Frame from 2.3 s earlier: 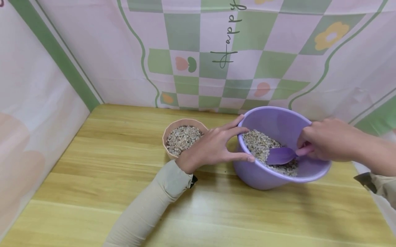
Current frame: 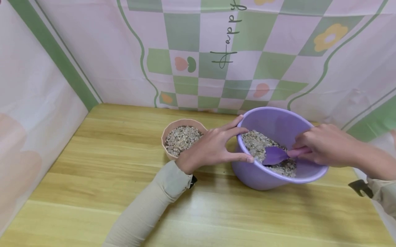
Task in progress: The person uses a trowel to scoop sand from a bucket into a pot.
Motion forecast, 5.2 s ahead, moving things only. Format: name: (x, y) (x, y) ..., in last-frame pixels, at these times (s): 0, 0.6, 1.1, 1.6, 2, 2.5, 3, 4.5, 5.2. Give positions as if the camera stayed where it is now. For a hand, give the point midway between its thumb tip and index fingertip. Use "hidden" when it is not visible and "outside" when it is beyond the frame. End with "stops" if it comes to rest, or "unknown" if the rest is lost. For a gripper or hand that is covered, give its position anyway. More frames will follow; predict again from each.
purple trowel with pink handle: (285, 154) (280, 153) (280, 153) (277, 152) (277, 152) (275, 151) (275, 150) (276, 145) (278, 144)
right hand: (301, 158) (295, 154) (295, 154) (294, 152) (293, 151) (291, 150) (291, 149) (296, 147) (295, 147)

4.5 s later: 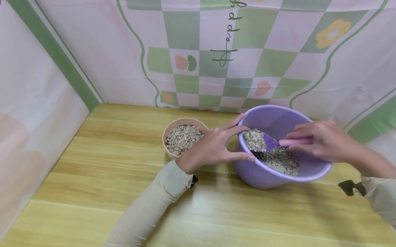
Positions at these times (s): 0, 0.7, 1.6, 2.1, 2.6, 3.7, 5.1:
purple trowel with pink handle: (278, 143) (280, 142) (286, 141) (292, 141) (298, 139) (303, 129) (279, 127)
left hand: (260, 143) (260, 142) (260, 143) (260, 143) (260, 143) (255, 138) (204, 134)
right hand: (298, 145) (297, 146) (304, 144) (312, 145) (317, 143) (325, 132) (302, 131)

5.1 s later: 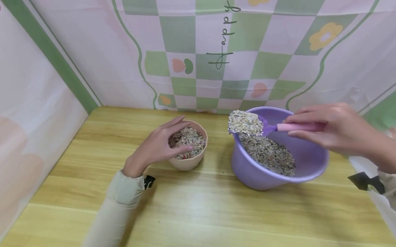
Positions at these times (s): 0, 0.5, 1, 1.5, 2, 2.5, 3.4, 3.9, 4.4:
purple trowel with pink handle: (273, 128) (267, 127) (258, 125) (250, 124) (235, 127) (224, 130) (214, 131) (214, 130) (214, 128)
left hand: (201, 136) (194, 139) (187, 143) (185, 144) unknown
right hand: (296, 132) (290, 130) (281, 127) (272, 125) (254, 128) (242, 130) (231, 133) (232, 131) (235, 129)

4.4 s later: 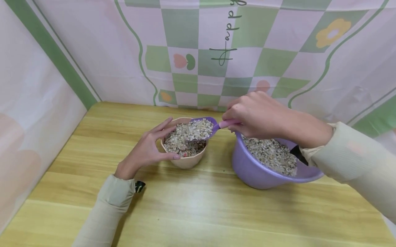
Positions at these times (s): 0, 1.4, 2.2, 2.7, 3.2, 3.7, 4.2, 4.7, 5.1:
purple trowel with pink handle: (217, 126) (225, 116) (238, 113) (259, 117) (274, 123) (288, 129) (286, 138) (293, 144) (300, 149)
right hand: (238, 128) (244, 120) (260, 117) (277, 120) (297, 127) (308, 133) (306, 142) (311, 146) (320, 152)

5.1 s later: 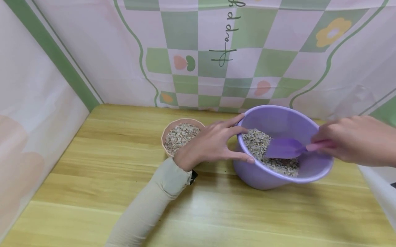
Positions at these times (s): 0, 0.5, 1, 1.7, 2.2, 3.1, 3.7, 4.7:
purple trowel with pink handle: (301, 149) (307, 152) (306, 152) (299, 154) (296, 154) (293, 154) (291, 153) (286, 150)
right hand: (322, 152) (327, 154) (323, 153) (314, 155) (310, 153) (309, 156) (307, 156) (300, 153)

